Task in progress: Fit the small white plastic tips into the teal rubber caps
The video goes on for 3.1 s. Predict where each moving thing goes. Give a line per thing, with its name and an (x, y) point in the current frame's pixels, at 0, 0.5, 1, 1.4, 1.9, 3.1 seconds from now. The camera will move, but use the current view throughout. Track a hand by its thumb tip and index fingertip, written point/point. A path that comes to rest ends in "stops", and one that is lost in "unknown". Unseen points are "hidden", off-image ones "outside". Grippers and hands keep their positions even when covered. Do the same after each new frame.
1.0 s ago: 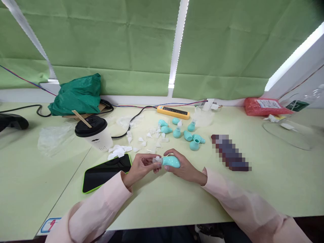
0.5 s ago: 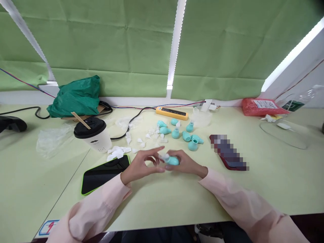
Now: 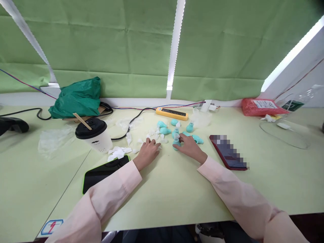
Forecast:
left hand: (158, 150)/(161, 146) (151, 142)/(153, 138) (150, 144)/(151, 144) (142, 137)/(145, 132) (146, 139)/(149, 134) (181, 143)/(181, 141)
right hand: (174, 144)/(176, 140) (167, 144)/(161, 140) (152, 155)/(151, 148) (155, 156)/(154, 151) (158, 154)/(155, 149) (180, 134)/(181, 137)

